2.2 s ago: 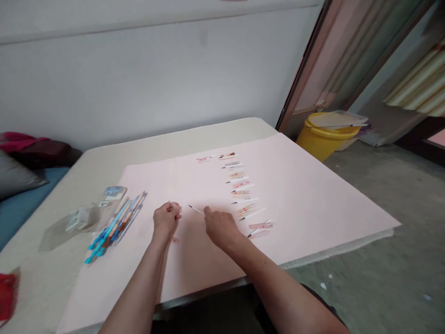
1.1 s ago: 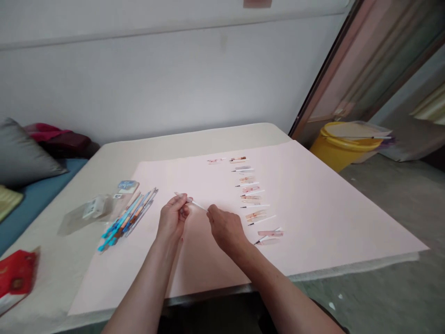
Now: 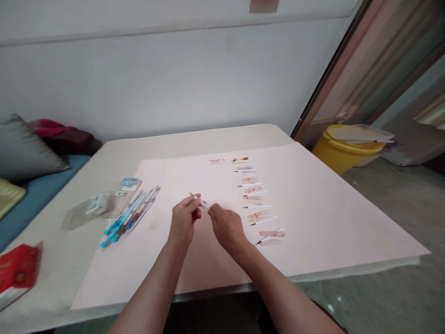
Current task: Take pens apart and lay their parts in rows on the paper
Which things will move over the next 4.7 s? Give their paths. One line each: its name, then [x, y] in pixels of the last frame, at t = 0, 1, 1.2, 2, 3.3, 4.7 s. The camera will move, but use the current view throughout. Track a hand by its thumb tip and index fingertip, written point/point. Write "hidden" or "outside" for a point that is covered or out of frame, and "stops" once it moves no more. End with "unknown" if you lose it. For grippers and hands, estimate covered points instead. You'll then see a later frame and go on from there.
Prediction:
white pen refill with dark tip: [205, 207] [204, 209] [215, 203] stops
clear pen barrel: [197, 199] [187, 199] [188, 200] [189, 206] hidden [188, 204]
left hand: [200, 198]/[201, 195] [192, 196]/[190, 198] [194, 200]/[192, 201] [193, 205]/[192, 208] unknown
right hand: [212, 212]/[213, 215] [217, 214]/[217, 216] [229, 210]/[227, 213] stops

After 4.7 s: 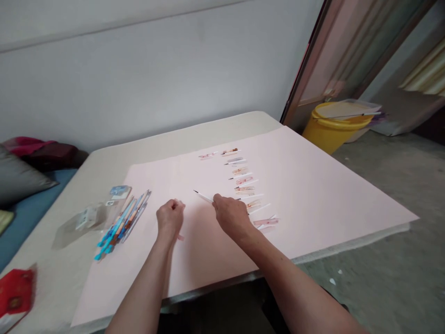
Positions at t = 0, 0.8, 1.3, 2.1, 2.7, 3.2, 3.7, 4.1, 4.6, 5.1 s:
white pen refill with dark tip: [206, 199] [204, 202] [203, 202] [202, 203] [201, 204] [199, 205] [199, 205] [199, 205] [198, 205] [207, 200]
clear pen barrel: [178, 205] [179, 205] [182, 209] [188, 207] [189, 207] [190, 207] [190, 207] [191, 207] [190, 207] [186, 206]
left hand: [183, 204]/[183, 209] [182, 204]/[185, 209] [185, 205]/[187, 210] [191, 207]/[193, 208] [190, 207]/[194, 208] [191, 208]/[194, 210] [191, 209]/[194, 209] [191, 209]/[195, 211] [191, 209]/[194, 211] [189, 205]/[189, 207]
right hand: [216, 204]/[217, 207] [215, 206]/[216, 209] [214, 206]/[214, 209] [210, 204]/[203, 202] [209, 203]/[201, 204] [208, 206]/[202, 208] [209, 206]/[202, 208] [207, 206]/[202, 209] [205, 205]/[201, 209] [212, 200]/[206, 202]

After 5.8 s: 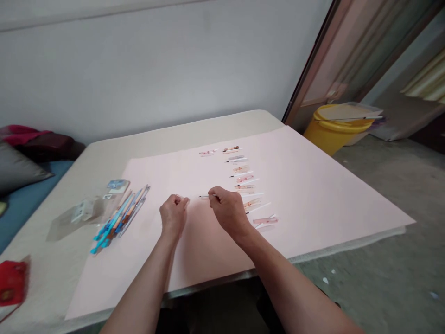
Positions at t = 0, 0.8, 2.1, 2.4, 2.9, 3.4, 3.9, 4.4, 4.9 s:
white pen refill with dark tip: [209, 196] [210, 197] [199, 198] [198, 198] stops
left hand: [188, 199]/[184, 206] [187, 200]/[184, 207] [179, 192]/[182, 198] [181, 191]/[183, 197] [179, 189]/[181, 194] [185, 189]/[187, 197] [189, 191]/[192, 200] stops
right hand: [214, 196]/[208, 197] [214, 197]/[208, 199] [207, 198]/[201, 197] [206, 198]/[200, 198] [205, 198]/[198, 196] [203, 199]/[199, 206] [205, 199]/[204, 204] stops

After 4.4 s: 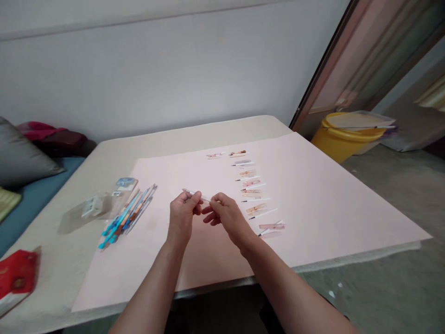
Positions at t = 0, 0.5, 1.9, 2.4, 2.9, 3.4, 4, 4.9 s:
clear pen barrel: [194, 195] [193, 194] [179, 192] [180, 191] [180, 192] [180, 191] [181, 192] [193, 196]
left hand: [199, 193]/[201, 201] [199, 193]/[200, 201] [185, 189]/[186, 196] [186, 189]/[188, 196] [184, 188]/[188, 195] [184, 188]/[188, 194] [182, 188]/[188, 193] [197, 194]/[203, 202]

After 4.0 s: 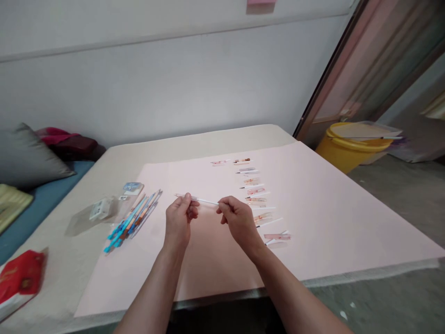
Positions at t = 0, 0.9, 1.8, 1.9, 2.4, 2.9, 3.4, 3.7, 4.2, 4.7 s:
clear pen barrel: [188, 198] [199, 202] [198, 201] [198, 203] [198, 201] stops
left hand: [189, 194]/[194, 200] [203, 200]/[208, 209] [202, 200]/[206, 208] [203, 200]/[207, 209] [201, 200]/[206, 208] [203, 200]/[207, 209] [201, 200]/[206, 208] [201, 201]/[205, 209] [202, 201]/[206, 209] [200, 201]/[203, 202]

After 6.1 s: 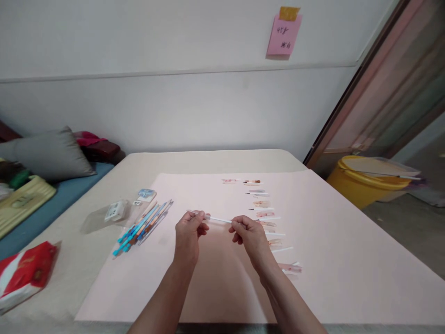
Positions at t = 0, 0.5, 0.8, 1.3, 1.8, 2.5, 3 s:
clear pen barrel: [200, 215] [198, 215] [203, 217] [206, 219] [198, 215] [190, 213] [189, 211]
left hand: [203, 212]/[203, 215] [201, 210]/[202, 216] [209, 214]/[210, 221] [212, 216]/[212, 224] [202, 212]/[203, 218] [195, 208]/[195, 215] [193, 208]/[193, 214]
right hand: [233, 222]/[233, 226] [231, 222]/[231, 227] [229, 223]/[229, 229] [226, 226]/[225, 233] [230, 224]/[231, 231] stops

